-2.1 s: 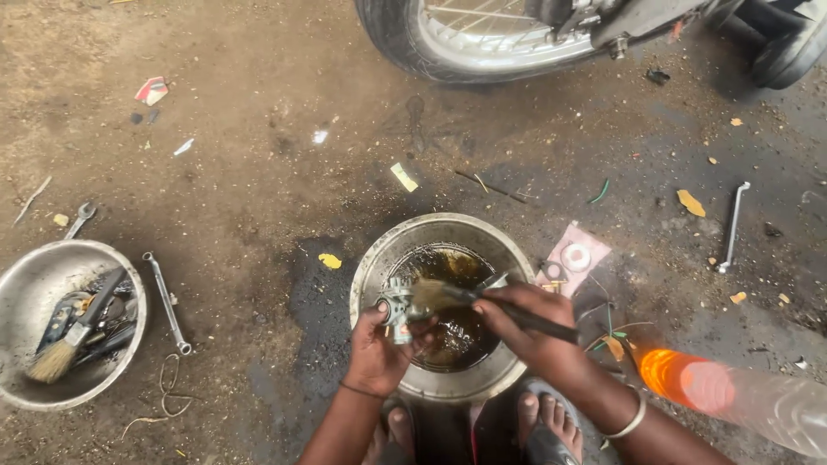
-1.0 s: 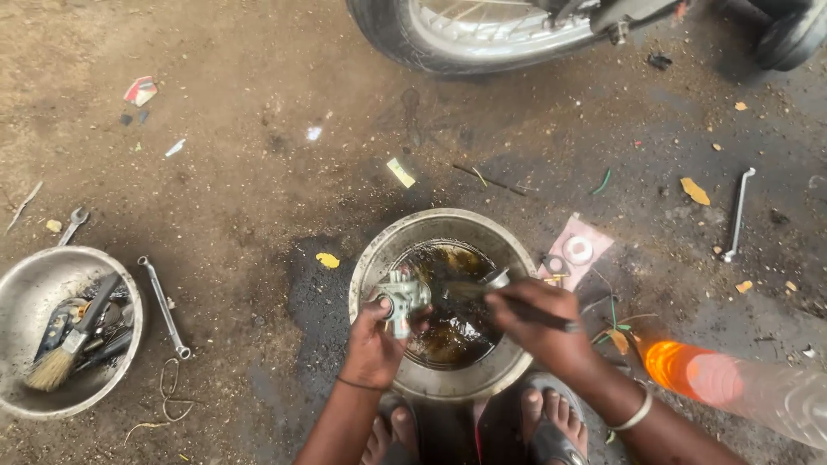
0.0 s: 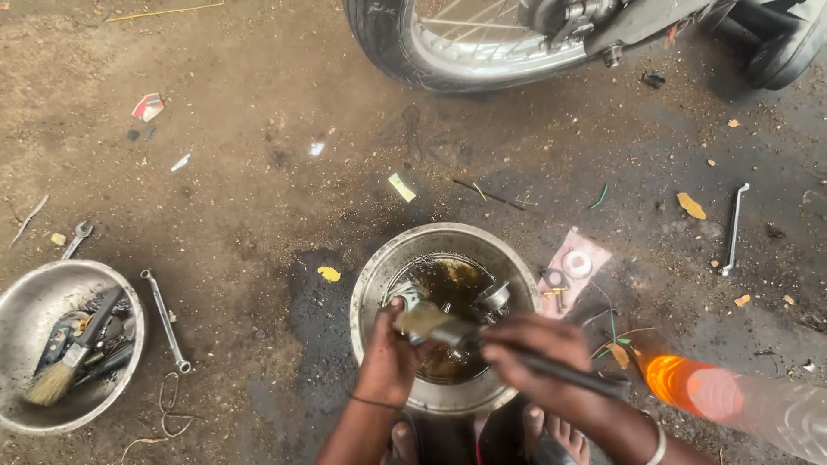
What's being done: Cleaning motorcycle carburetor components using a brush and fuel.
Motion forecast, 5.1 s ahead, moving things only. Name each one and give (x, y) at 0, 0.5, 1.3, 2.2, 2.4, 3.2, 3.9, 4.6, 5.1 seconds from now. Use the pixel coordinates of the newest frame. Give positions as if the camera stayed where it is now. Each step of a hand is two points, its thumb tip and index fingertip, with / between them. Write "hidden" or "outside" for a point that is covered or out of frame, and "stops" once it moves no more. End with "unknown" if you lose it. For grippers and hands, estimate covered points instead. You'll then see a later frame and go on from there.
metal carburetor body: (411, 316) (417, 315) (416, 326) (413, 329) (421, 335) (414, 325) (423, 328) (428, 332) (416, 345)
black-handled paintbrush: (504, 350) (505, 308) (509, 343) (508, 321) (510, 358) (503, 345) (532, 320) (519, 331) (565, 335)
left hand: (393, 301)/(408, 299) (399, 297)/(417, 303) (404, 303)/(419, 315) (404, 313)/(417, 323) (415, 317)/(415, 325) (441, 352)/(402, 300) (440, 353)/(405, 298) (450, 370)/(412, 298) (435, 370)/(407, 303)
right hand: (486, 339)/(484, 329) (494, 331)/(497, 314) (490, 341)/(493, 330) (493, 330)/(495, 319) (497, 344)/(496, 340) (490, 340)/(490, 330) (513, 323)/(513, 316) (500, 334)/(505, 327) (545, 341)/(547, 329)

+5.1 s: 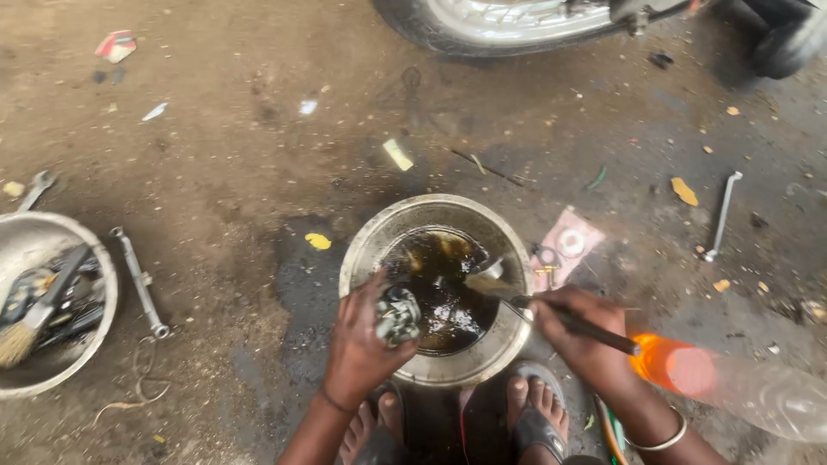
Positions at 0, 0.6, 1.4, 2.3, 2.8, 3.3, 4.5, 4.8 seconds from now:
metal carburetor body: (397, 315) (404, 330) (408, 312) (407, 305) (428, 300) (428, 305) (428, 304) (419, 298)
black-handled paintbrush: (548, 310) (503, 311) (492, 322) (499, 336) (547, 306) (544, 315) (525, 316) (534, 292)
left hand: (414, 341)/(389, 273) (423, 354)/(411, 297) (426, 343)/(403, 274) (432, 339)/(405, 270) (443, 337)/(408, 265) (453, 340)/(410, 258) (444, 331)/(406, 259) (443, 331)/(397, 256)
right hand: (529, 315)/(531, 303) (493, 321)/(494, 310) (471, 322)/(473, 317) (490, 322)/(488, 322) (535, 304)/(534, 305) (535, 308)/(540, 305) (507, 309)/(511, 302) (519, 291)/(520, 288)

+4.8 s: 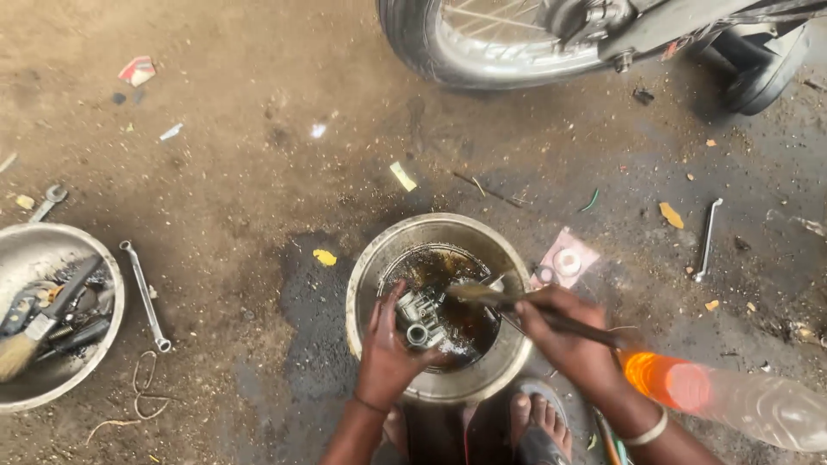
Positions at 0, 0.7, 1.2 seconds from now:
black-handled paintbrush: (530, 311) (539, 311) (534, 357)
left hand: (443, 352)/(398, 280) (428, 365)/(409, 297) (427, 370)/(418, 299)
right hand: (516, 310)/(516, 308) (526, 313)/(525, 304) (515, 363)/(509, 346)

